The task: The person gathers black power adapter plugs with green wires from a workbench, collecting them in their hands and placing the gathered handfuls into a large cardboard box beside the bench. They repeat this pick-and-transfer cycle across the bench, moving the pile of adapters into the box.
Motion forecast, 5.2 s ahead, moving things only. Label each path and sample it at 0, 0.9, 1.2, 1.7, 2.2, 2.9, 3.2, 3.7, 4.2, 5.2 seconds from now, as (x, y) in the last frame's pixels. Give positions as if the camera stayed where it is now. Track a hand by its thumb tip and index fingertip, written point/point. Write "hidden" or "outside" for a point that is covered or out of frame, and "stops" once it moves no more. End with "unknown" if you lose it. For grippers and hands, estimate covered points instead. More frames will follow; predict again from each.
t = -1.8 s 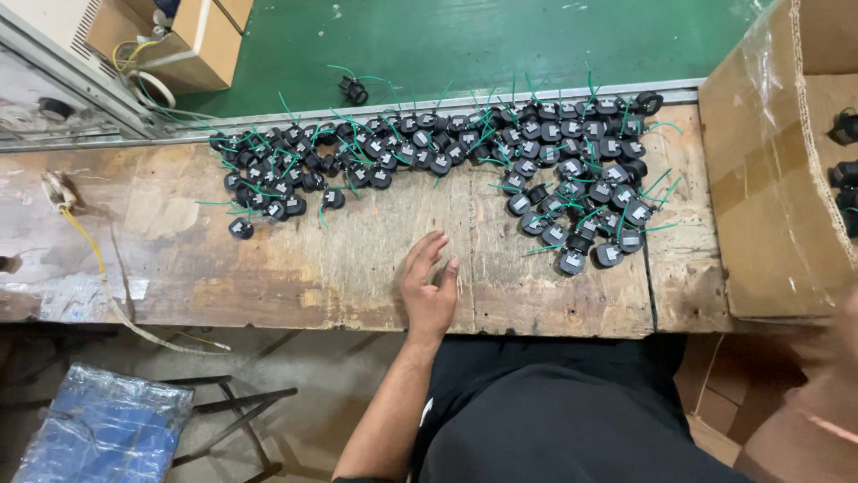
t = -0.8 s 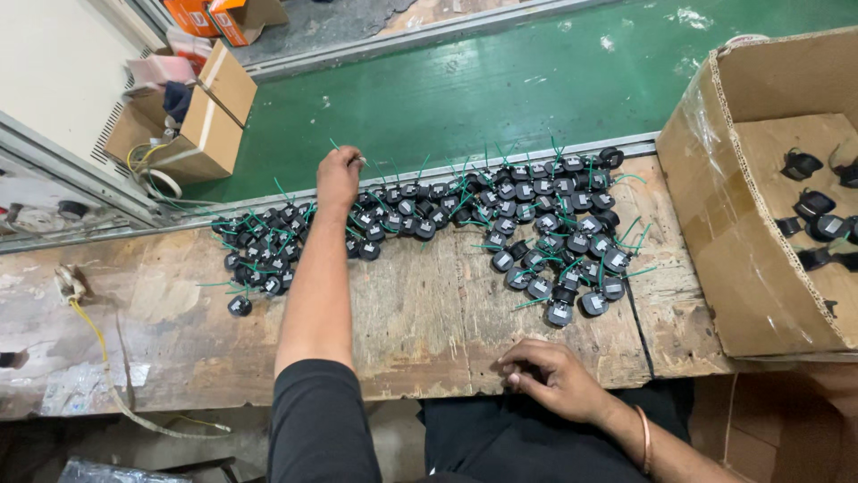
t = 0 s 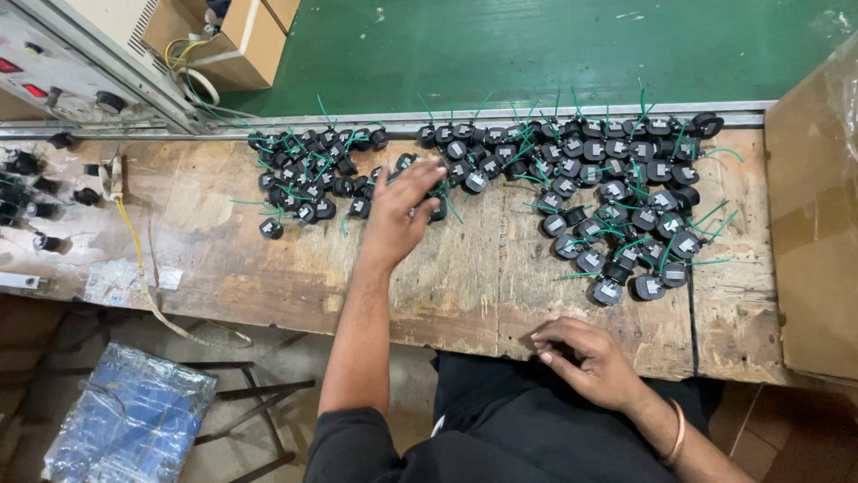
black adapter with green wire: hidden hidden (421, 250) (414, 275) (416, 283) (539, 342) (537, 357) (553, 343) (549, 334) hidden
black adapter with green wire: hidden hidden hidden (439, 266) (439, 266) (439, 266) (439, 266) (441, 263) (495, 321) (555, 350)
left hand: (429, 203)/(434, 173) (372, 224)/(332, 200) (435, 244)/(391, 212) (412, 278)/(381, 250) (403, 283)/(389, 267) (525, 344)/(525, 332) (520, 340)/(504, 328) (420, 283)/(420, 257) (477, 307)/(480, 297) (411, 306)/(393, 284)
right hand: (543, 354)/(539, 341) (535, 355)/(527, 344) (534, 359)/(528, 346) (531, 349)/(522, 336) (535, 347)/(525, 327) (523, 365)/(522, 327) (524, 374)/(524, 345) (539, 355)/(527, 323) (532, 354)/(531, 302) (529, 362)/(530, 333)

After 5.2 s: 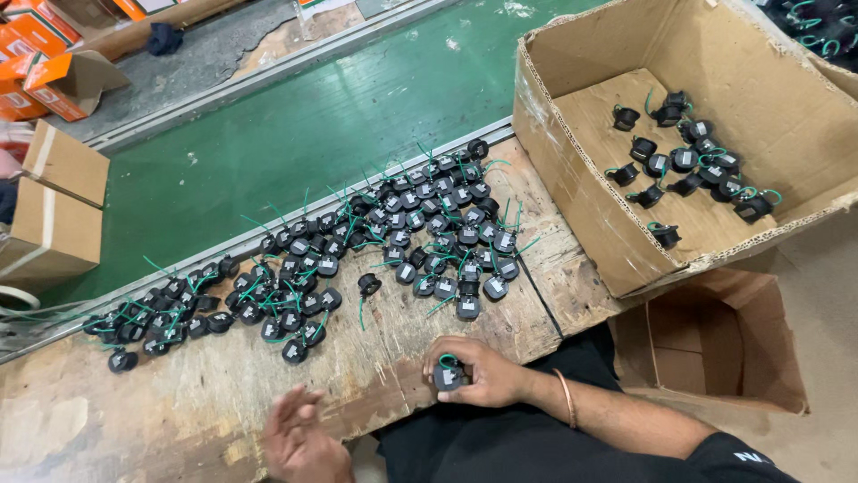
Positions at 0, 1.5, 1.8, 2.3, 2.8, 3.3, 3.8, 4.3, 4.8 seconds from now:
bunch of black adapters with green wires: hidden (443, 369) (441, 379) (457, 373) (448, 367) (446, 371) (460, 336) (454, 343) (459, 348)
black adapter with green wire: (312, 333) (312, 333) (312, 333) (313, 326) (433, 368) (428, 372) (452, 334) (453, 333) (456, 341)
black adapter with green wire: (330, 299) (330, 299) (330, 299) (330, 299) (330, 299) (330, 299) (326, 311) (438, 356) (441, 369)
left hand: (319, 405)/(293, 394) (426, 370)/(420, 365) (428, 373)/(409, 374) (303, 333)/(291, 327) (418, 350)/(414, 348) (416, 355)/(401, 358) (322, 319)/(320, 308) (419, 341)/(418, 333) (430, 360)/(411, 359)
right hand: (441, 399)/(430, 372) (437, 394)/(421, 360) (435, 399)/(422, 371) (439, 402)/(445, 372) (436, 391)/(422, 351) (438, 386)/(425, 354) (464, 349)/(441, 334) (456, 356)/(439, 321) (456, 364)/(444, 339)

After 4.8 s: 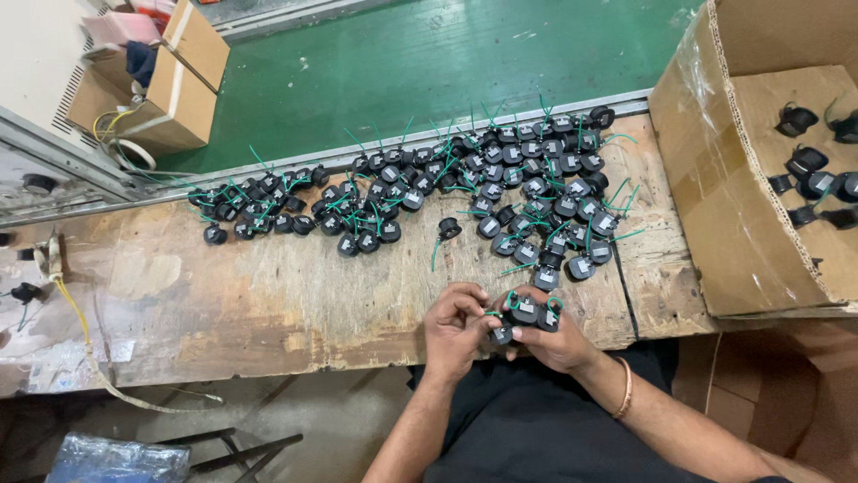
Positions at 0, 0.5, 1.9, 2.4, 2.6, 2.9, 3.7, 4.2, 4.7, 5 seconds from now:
bunch of black adapters with green wires: (524, 318) (529, 304) (521, 319) outside hidden hidden hidden hidden hidden hidden
black adapter with green wire: (524, 310) (530, 292) hidden hidden hidden hidden hidden hidden hidden hidden
black adapter with green wire: (500, 333) (511, 312) hidden hidden hidden hidden hidden hidden hidden hidden
black adapter with green wire: (349, 244) (352, 253) (502, 340) hidden hidden hidden hidden hidden hidden hidden
black adapter with green wire: (449, 228) (449, 228) (449, 228) (449, 228) (449, 228) (449, 228) (448, 234) (487, 310) (502, 327) (511, 330)
left hand: (493, 320)/(474, 314) (362, 259)/(344, 246) (501, 325)/(481, 324) (442, 292)/(430, 282) (444, 290)/(430, 280) (445, 289)/(432, 276) (431, 258)/(424, 256) (476, 291)/(471, 284) (505, 323)/(489, 312) (430, 285)/(427, 288)
right hand: (517, 332)/(509, 305) (530, 310)/(513, 281) (517, 340)/(508, 304) (811, 318)/outside unknown

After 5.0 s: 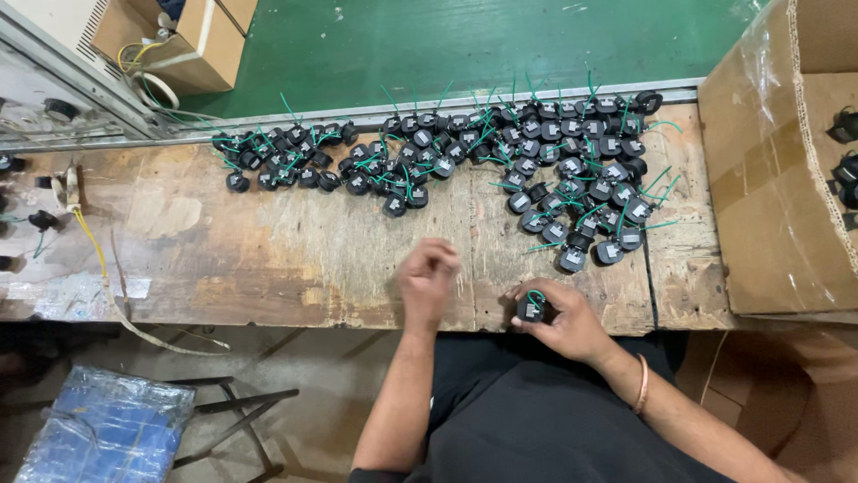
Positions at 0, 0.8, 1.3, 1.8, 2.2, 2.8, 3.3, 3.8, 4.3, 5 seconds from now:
black adapter with green wire: (394, 205) (474, 262) (530, 303) (540, 308) (535, 314) hidden hidden hidden hidden hidden
bunch of black adapters with green wires: hidden hidden hidden hidden hidden (529, 309) (527, 312) (543, 319) (552, 309) (540, 317)
black adapter with green wire: hidden (419, 198) (419, 198) (419, 198) (419, 198) (419, 198) (419, 198) (425, 207) (456, 258) (530, 316)
left hand: (450, 256)/(447, 258) (458, 270)/(459, 264) (523, 307)/(518, 290) (464, 254)/(459, 253) (367, 214)/(367, 208) (517, 282)/(525, 278) (517, 299)/(504, 294) (437, 223)/(410, 199) (455, 257)/(440, 236) (519, 310)/(519, 298)
right hand: (515, 323)/(515, 300) (522, 318)/(514, 280) (520, 321)/(521, 289) (515, 318)/(527, 293) (517, 322)/(510, 310) (517, 334)/(516, 291) (513, 332)/(513, 299) (516, 340)/(531, 318) (518, 325)/(540, 308) (519, 334)/(517, 302)

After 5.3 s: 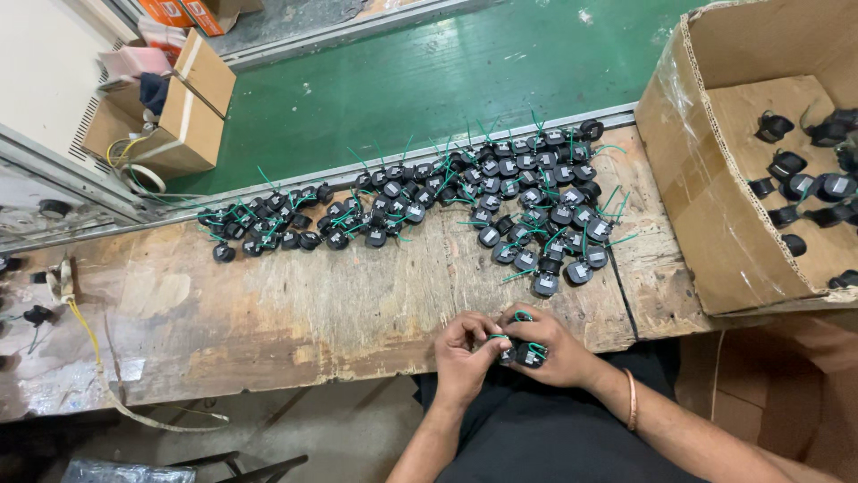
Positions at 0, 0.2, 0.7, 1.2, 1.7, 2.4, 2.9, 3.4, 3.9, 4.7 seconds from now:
bunch of black adapters with green wires: (520, 352) (522, 349) (527, 345) (526, 345) (545, 323) (537, 310) (534, 315) (542, 307) (544, 309) (548, 303)
black adapter with green wire: (507, 353) (507, 349) (511, 345) (510, 346) (531, 322) hidden hidden hidden hidden hidden
black adapter with green wire: (375, 237) (375, 237) (375, 237) (390, 254) (447, 332) (516, 319) (512, 326) (523, 318) (524, 321) (533, 312)
left hand: (507, 341)/(485, 340) (498, 341)/(481, 340) (408, 271)/(380, 241) (409, 264)/(382, 241) (435, 323)/(432, 315) (494, 314)/(502, 304) (505, 316)/(494, 313) (389, 259)/(361, 235) (356, 251)/(350, 219) (381, 301)/(374, 279)
right hand: (504, 365)/(498, 335) (506, 367)/(500, 337) (509, 367)/(502, 337) (508, 366)/(500, 336) (524, 343)/(518, 317) (532, 327)/(522, 291) (520, 338)/(513, 308) (543, 318)/(528, 291) (546, 320)/(529, 292) (556, 307)/(533, 283)

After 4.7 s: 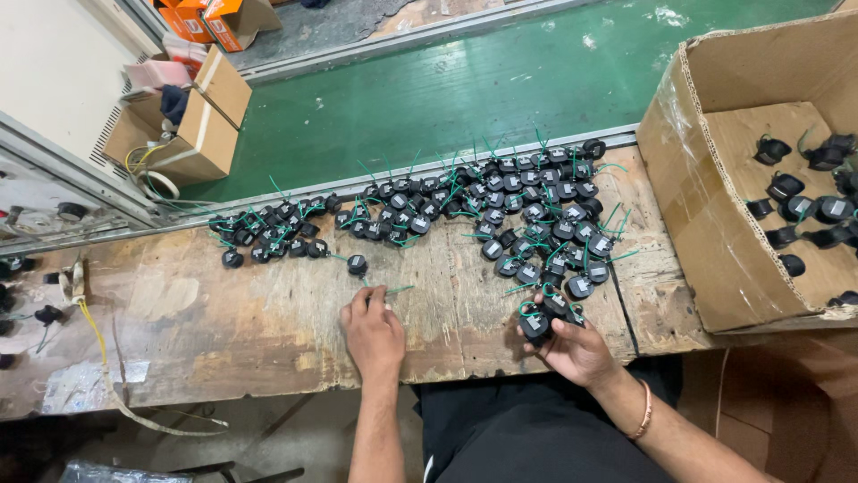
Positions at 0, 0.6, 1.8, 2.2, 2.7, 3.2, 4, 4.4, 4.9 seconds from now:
black adapter with green wire: (357, 266) (357, 266) (357, 266) (357, 264) (366, 279) (531, 343) (525, 356) (528, 352) (513, 359)
cluster of black adapters with green wires: (273, 231) (273, 231) (273, 231) (273, 231) (273, 231) (273, 231) (273, 231) (279, 232) (368, 260)
left hand: (385, 311)/(378, 290) (521, 314)/(531, 304) (378, 310)/(363, 304) (374, 287)/(359, 277) (368, 290)/(363, 291) (521, 322)/(525, 309) (283, 258)/(252, 252) (262, 204)/(216, 183) (374, 246)/(341, 217)
right hand: (558, 322)/(535, 298) (544, 334)/(540, 295) unknown

